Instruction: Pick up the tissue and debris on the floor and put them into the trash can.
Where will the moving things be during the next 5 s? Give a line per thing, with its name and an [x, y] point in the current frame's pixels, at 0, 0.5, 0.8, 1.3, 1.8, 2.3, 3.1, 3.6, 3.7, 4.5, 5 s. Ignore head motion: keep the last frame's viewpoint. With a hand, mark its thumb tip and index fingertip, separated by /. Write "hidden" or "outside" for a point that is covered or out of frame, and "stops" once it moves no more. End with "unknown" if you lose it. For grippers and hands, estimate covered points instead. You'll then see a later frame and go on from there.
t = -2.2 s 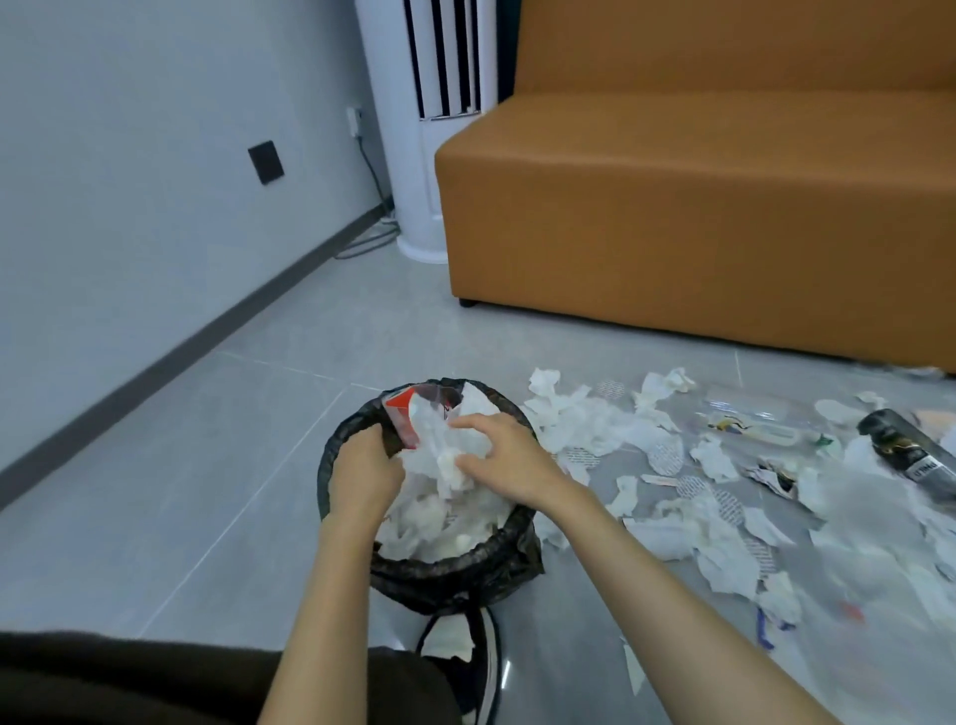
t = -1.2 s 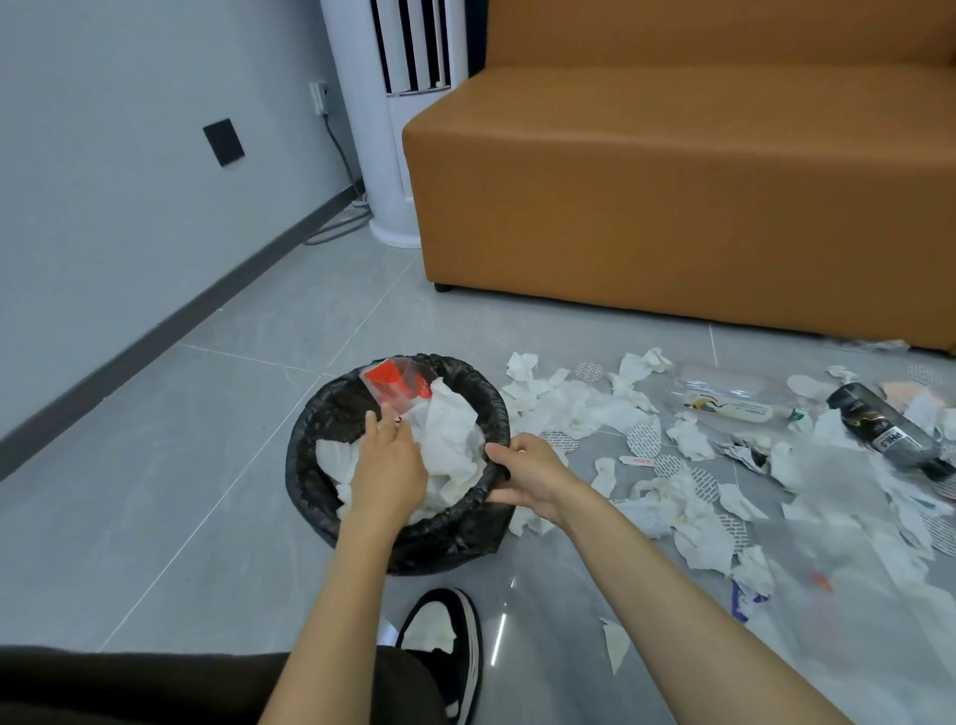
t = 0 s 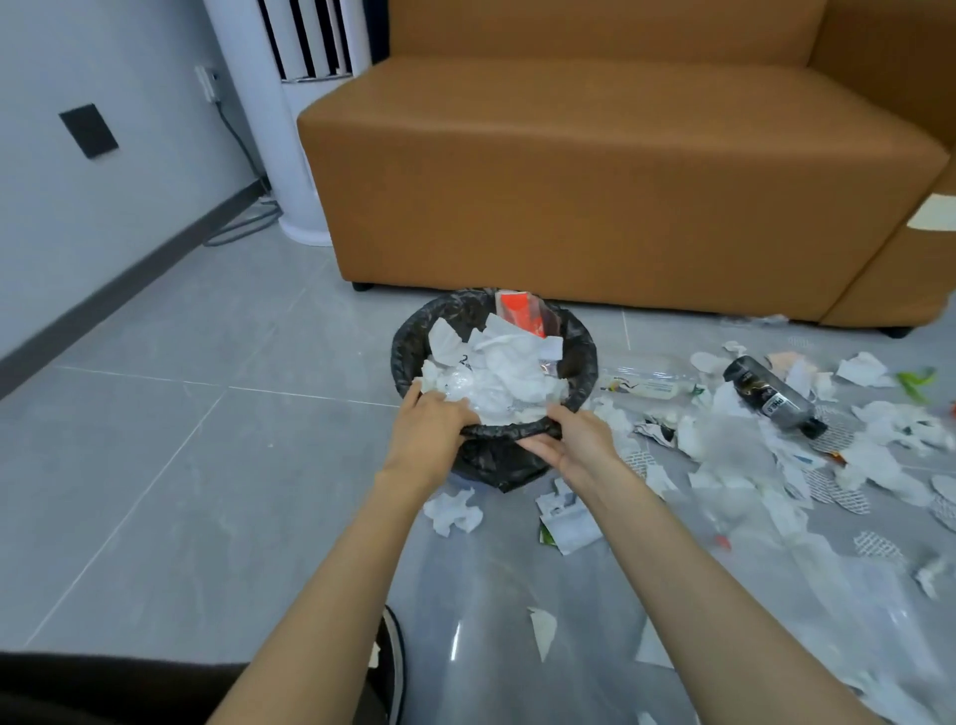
trash can with black liner: [494, 386] [373, 385] [364, 374] [363, 379] [373, 405] stops
small crumpled tissue: [453, 511] [453, 511] [442, 510] [482, 467] hidden hidden hidden hidden hidden hidden hidden
pointed white paper scrap: [542, 631] [542, 631] [542, 631] [542, 631] [542, 631] [542, 631] [550, 629] [578, 544] [578, 525] hidden hidden
folded white paper wrapper: [568, 525] [568, 525] [568, 525] [568, 525] [568, 525] [568, 525] [568, 525] [577, 530] [583, 520] [587, 544] [598, 493]
frosted plastic bag: [747, 561] [747, 561] [747, 561] [747, 561] [747, 561] [747, 561] [747, 561] [747, 561] [747, 561] [704, 605] [712, 525]
large white tissue sheet: hidden hidden hidden hidden hidden [661, 631] [678, 653] [690, 669] [694, 642] [706, 673] [681, 608]
left hand: [455, 417]/[474, 423] [353, 433]/[383, 432] [355, 424]/[367, 433] [361, 426]/[374, 426] [365, 452]/[372, 435] [513, 446]/[528, 423] [541, 634]/[554, 613] [575, 544]/[574, 540] [576, 524]/[572, 514] [582, 558]/[570, 548] [599, 501]/[591, 505]
right hand: [542, 409]/[543, 410] [479, 467]/[469, 455] [450, 516]/[438, 486] [478, 474]/[490, 465] [430, 347]/[435, 323] [598, 514]/[598, 497] [663, 641]/[643, 590] [650, 600]/[636, 575] [679, 560]/[674, 537] [724, 622]/[727, 583] [762, 515]/[764, 504]

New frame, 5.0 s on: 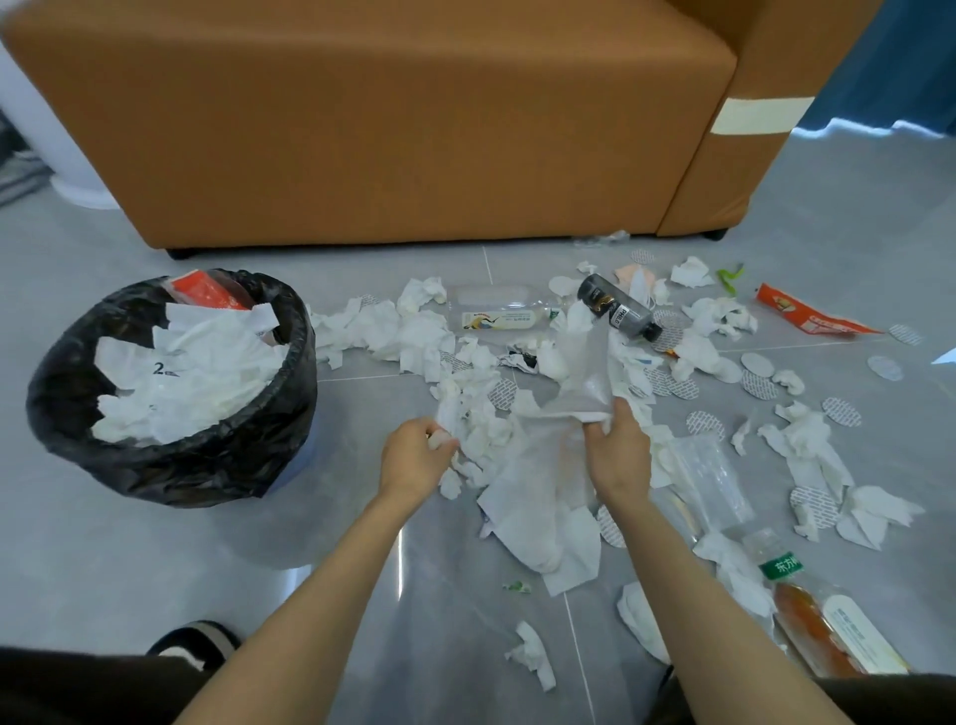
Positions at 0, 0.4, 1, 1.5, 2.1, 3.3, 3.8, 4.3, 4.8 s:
folded white paper wrapper: [447, 429] [334, 316] [114, 343] hidden hidden hidden hidden hidden hidden
frosted plastic bag: [556, 433] [459, 312] [147, 267] [177, 360] [188, 389] [171, 327] stops
large white tissue sheet: [541, 531] [541, 531] [541, 531] [541, 531] [541, 531] [541, 531] [541, 531] [510, 513] [499, 433]
left hand: [452, 437]/[444, 442] [343, 344]/[338, 350] [109, 361]/[93, 365] [118, 400]/[72, 348] [75, 417]/[57, 359] [260, 332]/[262, 288] [408, 405]/[412, 371] [484, 511]/[481, 466] [449, 401]/[459, 397]
right hand: [596, 414]/[599, 404] [480, 290]/[483, 296] [198, 294]/[137, 251] [221, 375]/[152, 371] [223, 437]/[252, 400] [389, 349]/[373, 327] [527, 496]/[539, 460] [525, 511]/[526, 493] [508, 391]/[518, 390]

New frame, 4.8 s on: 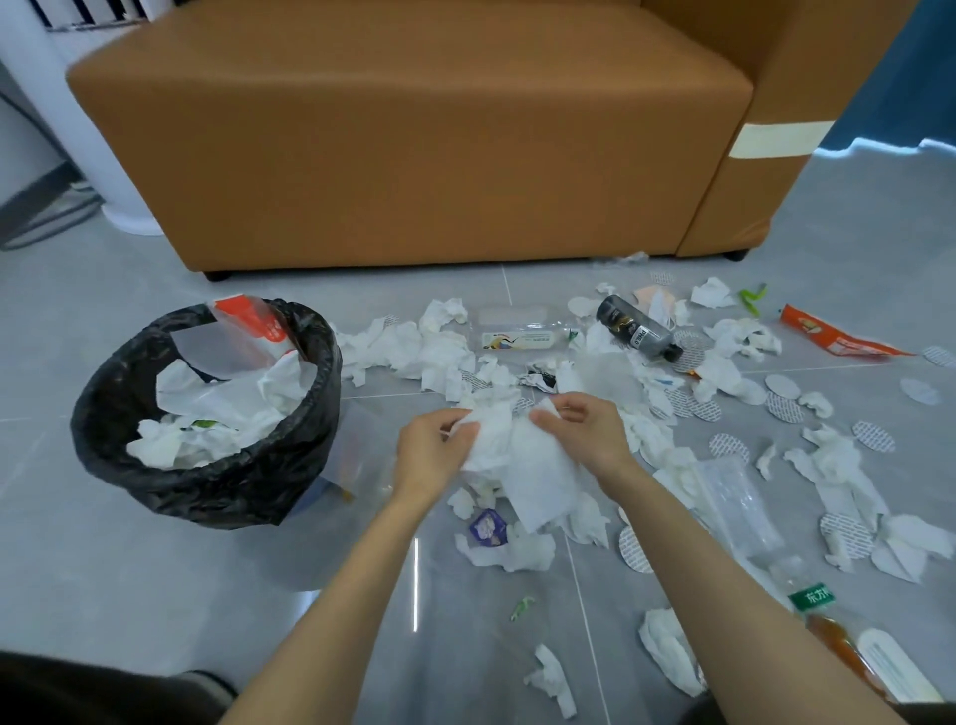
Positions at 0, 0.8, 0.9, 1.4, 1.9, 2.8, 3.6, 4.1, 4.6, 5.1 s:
large white tissue sheet: [520, 456] [211, 356] [193, 363] [171, 385] [171, 385] [171, 385] [171, 385] [171, 385] [171, 385] [198, 400]
torn white tissue piece: [508, 550] [508, 550] [508, 550] [508, 550] [508, 550] [462, 499] [479, 495] [388, 340] [180, 346] hidden
white tissue scrap: hidden hidden hidden hidden hidden [536, 499] [555, 506] [468, 329] [252, 321] [237, 393]
left hand: [471, 423]/[480, 419] [124, 369]/[121, 352] [123, 388]/[135, 382] [152, 374]/[144, 302] [379, 431]/[387, 384] [450, 516]/[467, 474] [478, 493]/[485, 485] [394, 340]/[396, 327] [167, 348]/[180, 326] [212, 418]/[215, 419]
right hand: [529, 414]/[538, 413] [250, 308]/[264, 310] [225, 320]/[245, 314] [335, 347]/[332, 329] [485, 460]/[484, 445] [564, 524]/[550, 504] [583, 506]/[583, 495] [460, 333]/[466, 319] [216, 342]/[256, 307] [250, 386]/[238, 372]

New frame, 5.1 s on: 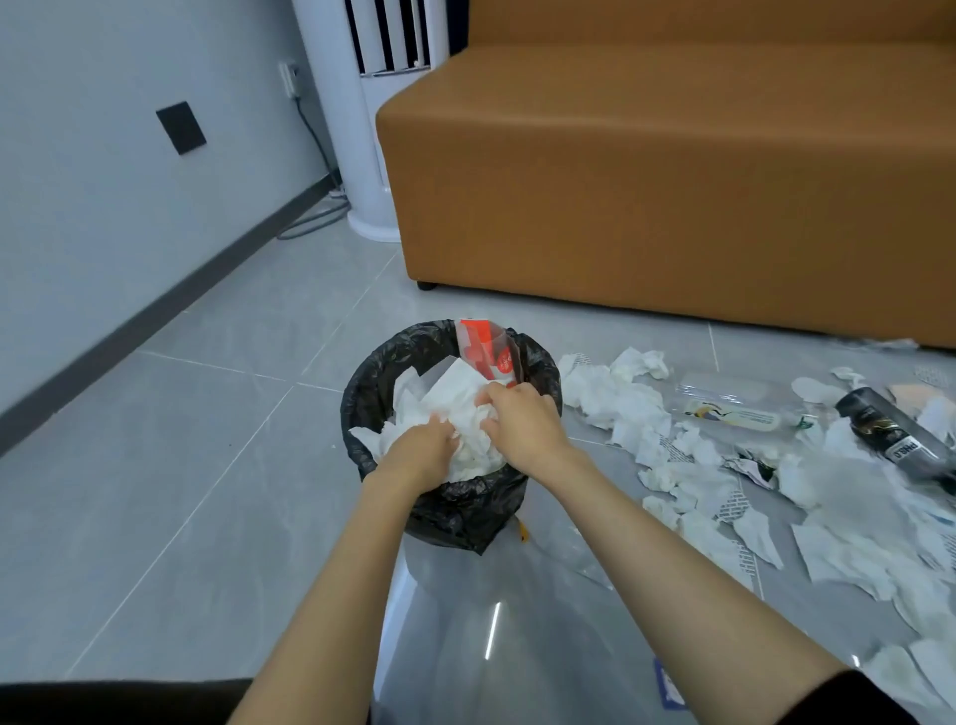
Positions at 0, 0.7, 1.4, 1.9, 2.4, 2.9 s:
large white tissue sheet: [436, 414] [434, 434] [412, 423] stops
bunch of crumpled tissues: [687, 555] [687, 555] [687, 555] [687, 555] [687, 555] [702, 574]
small torn tissue: hidden hidden hidden [791, 648] [772, 658] [753, 661]
left hand: [448, 436]/[444, 434] [446, 466]/[454, 446] [470, 407]/[492, 372] [638, 475]/[643, 435] [690, 602]/[707, 552] [699, 612]/[707, 574]
right hand: [489, 416]/[478, 398] [488, 455]/[481, 440] [576, 396]/[546, 367] [750, 554]/[731, 522] [769, 701]/[757, 641] [757, 676]/[752, 658]

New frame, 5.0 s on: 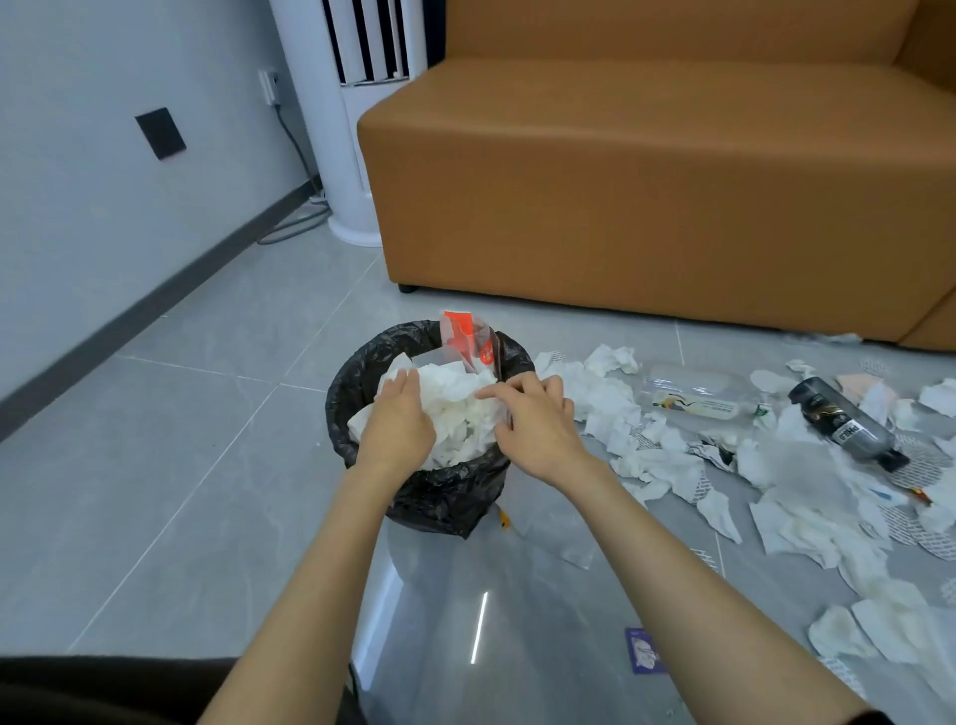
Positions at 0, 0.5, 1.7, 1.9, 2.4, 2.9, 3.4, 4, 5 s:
small purple packet: [645, 650] [645, 650] [647, 650] [620, 633] [595, 578] [597, 587] [625, 615] [589, 603] [525, 375]
twisted tissue scrap: outside outside [712, 718] [701, 720] [718, 672] [744, 695] outside outside hidden
round white seal: [750, 647] [750, 647] [750, 647] [750, 647] [750, 647] [732, 643] [691, 686] [680, 696] [682, 486]
clear zip bag: [556, 535] [556, 535] [556, 535] [556, 535] [556, 535] [562, 505] [605, 605] [620, 631] [574, 391]
left hand: [409, 412]/[411, 378] [575, 425]/[582, 382] [653, 669]/[638, 620] [620, 652]/[610, 621] [599, 583]/[595, 589] [600, 581]/[587, 574] [627, 614]/[616, 629] [599, 625]/[590, 605] [541, 385]/[543, 393]
right hand: [511, 418]/[476, 387] [671, 499]/[652, 477] [696, 721]/[680, 660] [695, 717]/[681, 690] [709, 665]/[703, 661] [731, 665]/[740, 653] [689, 702]/[693, 666] [681, 713]/[686, 669] [661, 468]/[663, 467]

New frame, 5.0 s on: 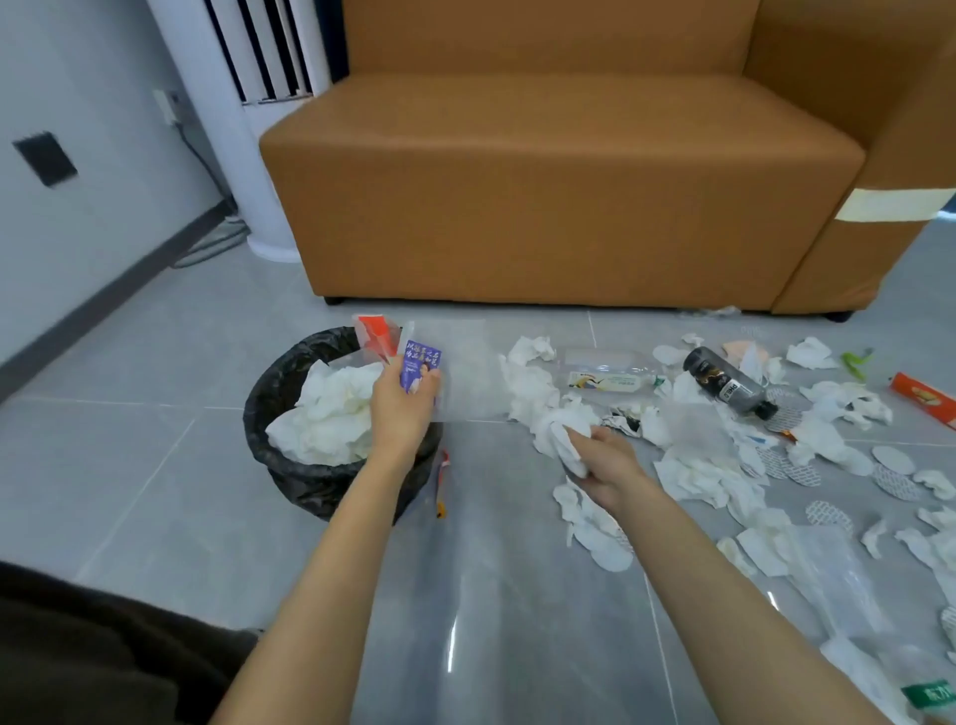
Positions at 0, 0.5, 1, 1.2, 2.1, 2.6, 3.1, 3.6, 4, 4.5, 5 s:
small purple packet: [420, 365] [334, 372] [318, 382] [319, 391] [324, 425] [300, 404] stops
round white seal: [569, 445] [413, 354] [351, 361] [350, 378] stops
clear zip bag: [456, 371] [361, 369] [308, 367] [267, 407] [303, 415] [284, 419] stops
thin orange wrapper strip: [442, 484] [442, 484] [442, 484] [442, 484] [442, 484] [442, 484] [442, 484] [445, 471] [528, 500] [533, 501] [525, 520]
long crumpled tissue strip: [572, 508] [572, 508] [572, 508] [572, 508] [572, 508] [572, 508] [572, 508] [564, 480] [540, 529] [554, 558] [550, 553]
overlapping round white seals: [609, 552] hidden hidden hidden hidden hidden hidden hidden [565, 557] [587, 566] [585, 572]
left hand: [432, 371]/[433, 377] [316, 359]/[308, 339] [312, 380]/[283, 332] [328, 368]/[317, 332] [369, 422]/[354, 389] [361, 393]/[375, 331] [476, 471]/[486, 434] [466, 521]/[457, 510] [506, 535]/[523, 542] [556, 580]/[561, 503] [536, 576]/[550, 552]
right hand: [549, 432]/[554, 431] [406, 349]/[414, 345] [373, 339]/[385, 332] [395, 338]/[388, 326] [470, 411]/[461, 399] [495, 426]/[490, 410] [559, 492]/[561, 474] [556, 549]/[557, 507] [562, 562]/[543, 559] [578, 588]/[581, 529] [583, 590]/[579, 545]

